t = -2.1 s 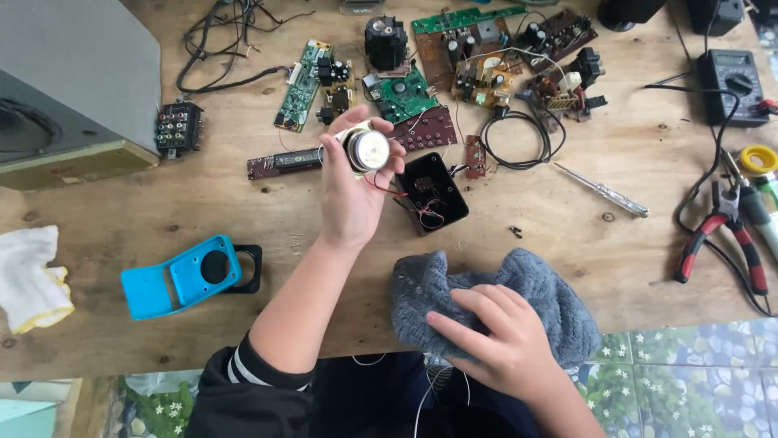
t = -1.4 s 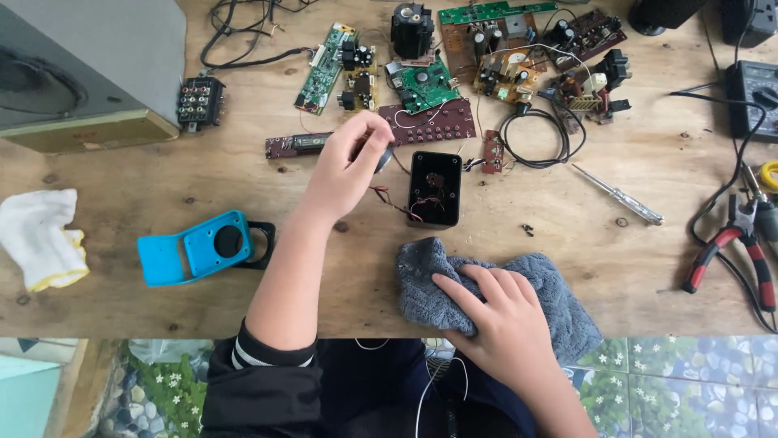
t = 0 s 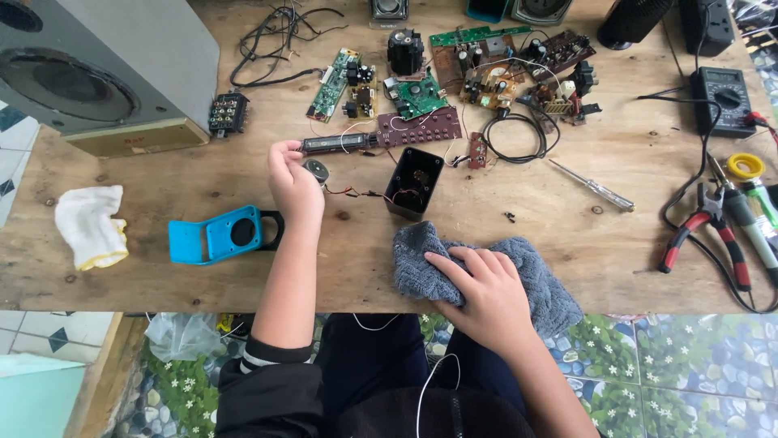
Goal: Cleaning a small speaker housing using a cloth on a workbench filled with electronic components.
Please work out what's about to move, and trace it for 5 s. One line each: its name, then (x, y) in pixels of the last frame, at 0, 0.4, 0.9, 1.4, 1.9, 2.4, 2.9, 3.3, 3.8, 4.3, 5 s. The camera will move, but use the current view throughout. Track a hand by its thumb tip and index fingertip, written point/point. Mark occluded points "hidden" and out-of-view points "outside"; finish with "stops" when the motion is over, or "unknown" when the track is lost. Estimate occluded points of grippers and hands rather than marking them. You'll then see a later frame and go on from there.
black plastic speaker housing: (413, 183) (413, 183) (413, 183) (391, 195) (411, 178) (409, 174) (405, 167) (403, 171) (405, 164) (402, 174) (398, 179)
grey-blue cloth: (486, 280) (486, 279) (485, 278) (431, 228) (447, 266) (433, 267) (438, 259) (437, 262) (435, 257) (435, 261) (410, 269)
left hand: (287, 163)/(296, 148) (288, 166)/(306, 160) (358, 182)/(363, 162) (404, 219)/(391, 163) (396, 197)/(402, 168) (391, 193)/(398, 169) (374, 198)/(393, 160) (384, 192)/(392, 156) (377, 176)/(394, 157) (367, 158)/(380, 158) (358, 154)/(374, 168)
right hand: (435, 302)/(432, 258) (437, 302)/(430, 257) (429, 301)/(441, 261) (429, 227)/(439, 191) (419, 226)/(418, 207) (395, 239)/(391, 202) (409, 223)/(409, 181) (420, 223)/(423, 193) (425, 222)/(406, 191) (410, 235)/(383, 207) (391, 228)/(382, 199)

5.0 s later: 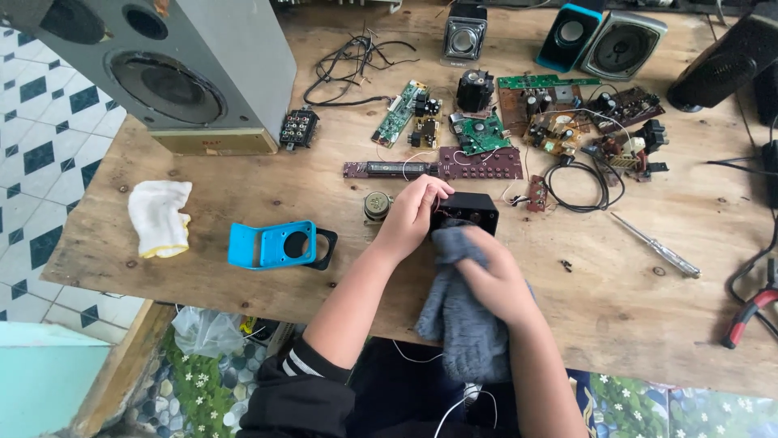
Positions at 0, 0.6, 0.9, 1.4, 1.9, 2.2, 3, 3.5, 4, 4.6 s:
black plastic speaker housing: (467, 213) (460, 203) (460, 204) (467, 192) (452, 191) (463, 185) (465, 182) (467, 186) (472, 186) (474, 187)
grey-blue cloth: (468, 304) (465, 287) (467, 288) (464, 284) (471, 272) (466, 271) (469, 266) (482, 253) (480, 259) (478, 270)
left hand: (432, 184)/(443, 198) (425, 187)/(433, 193) (455, 245)/(426, 214) (448, 223)/(450, 188) (433, 218)/(425, 205) (444, 199)/(438, 212) (449, 215)/(441, 218) (443, 209)/(435, 211) (455, 214)/(443, 215) (462, 219)/(452, 223)
right hand: (453, 260)/(447, 230) (473, 239)/(477, 211) (476, 237)/(480, 210) (461, 233)/(462, 196) (479, 215)/(480, 180) (480, 214)/(485, 194) (481, 206)/(492, 184) (516, 193)/(537, 175) (495, 204)/(507, 185) (472, 218)/(490, 199)

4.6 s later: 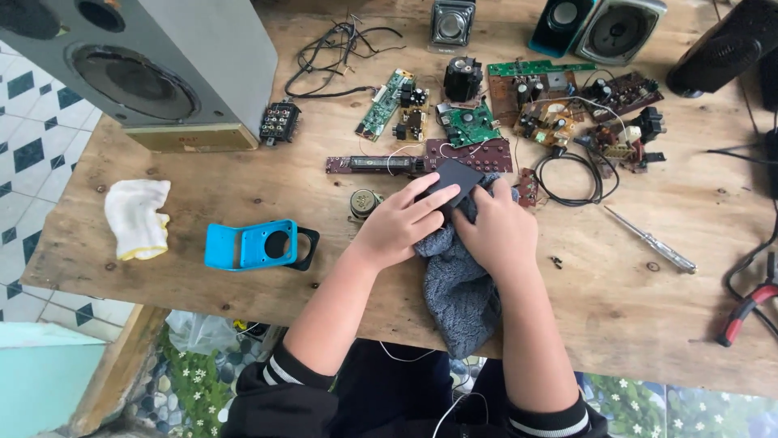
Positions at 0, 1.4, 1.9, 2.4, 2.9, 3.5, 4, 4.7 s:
left hand: (442, 218)/(431, 223) (449, 216)/(432, 216) (444, 212)/(431, 215) (437, 203)/(429, 209) (435, 209)/(422, 211) (436, 213)/(422, 213) (430, 211)/(418, 216) (429, 207)/(417, 211)
right hand: (456, 216)/(474, 196) (466, 210)/(471, 209) (480, 212)/(475, 207) (464, 226)/(464, 230) (465, 217)/(465, 210) (470, 212)/(472, 204) (460, 211)/(474, 204) (450, 205)/(464, 205)

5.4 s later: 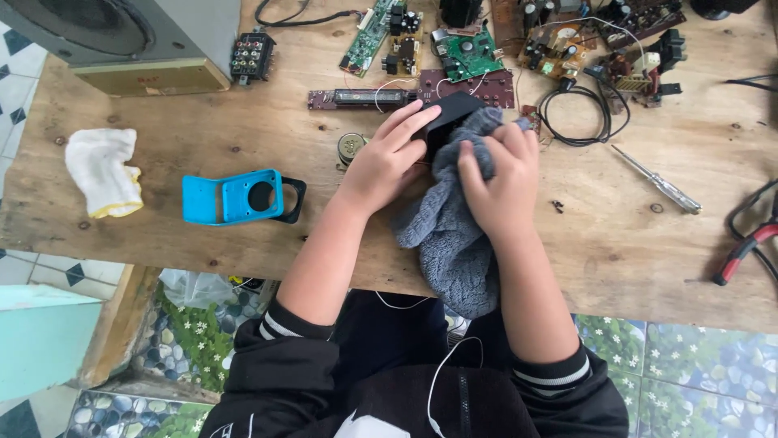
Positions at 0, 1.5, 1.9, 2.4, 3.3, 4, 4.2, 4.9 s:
grey-blue cloth: (453, 217) (451, 211) (460, 198) (454, 207) (446, 210) (454, 205) (470, 197) (465, 200)
left hand: (423, 152)/(412, 155) (424, 142)/(416, 153) (429, 140)/(425, 151) (431, 148)/(425, 157) (435, 148)/(424, 157) (441, 158)/(432, 166) (436, 147)/(423, 153) (441, 152)/(425, 156)
right hand: (467, 146)/(476, 154) (467, 139)/(468, 138) (506, 124)/(491, 132) (461, 140)/(465, 131) (456, 150)/(453, 134) (473, 138)/(484, 129) (525, 123)/(529, 125) (509, 128)/(525, 122)

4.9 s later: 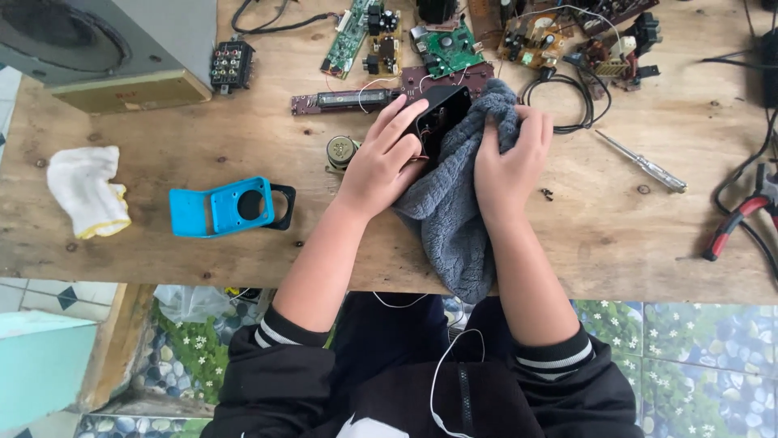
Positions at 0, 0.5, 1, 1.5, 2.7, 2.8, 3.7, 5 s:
black plastic speaker housing: (440, 119) (439, 114) (437, 115) (443, 117) (433, 123) (431, 125) (425, 125) (415, 135)
left hand: (428, 149)/(411, 154) (433, 152)/(415, 158) (425, 148)/(409, 155) (424, 147)/(421, 151) (443, 170)/(423, 164) (442, 168)/(420, 163) (433, 167)/(396, 120) (318, 319)/(318, 311)
right hand: (492, 120)/(507, 114) (474, 122)/(488, 107) (474, 118)/(495, 104) (497, 107)/(508, 98) (479, 114)/(490, 100) (475, 116)/(485, 103) (468, 144)/(461, 125) (462, 150)/(454, 128)

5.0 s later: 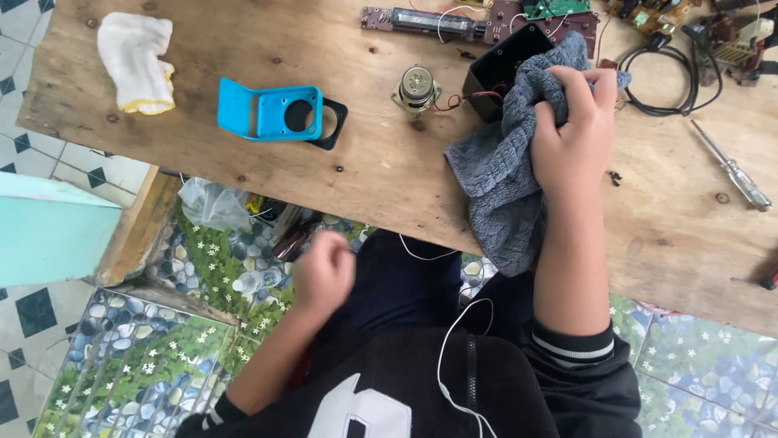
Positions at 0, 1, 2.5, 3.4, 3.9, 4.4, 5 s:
left hand: (342, 251)/(343, 243) (294, 216)/(272, 209) (284, 201)/(281, 207) (288, 201)/(284, 210) (286, 198)/(283, 208) stops

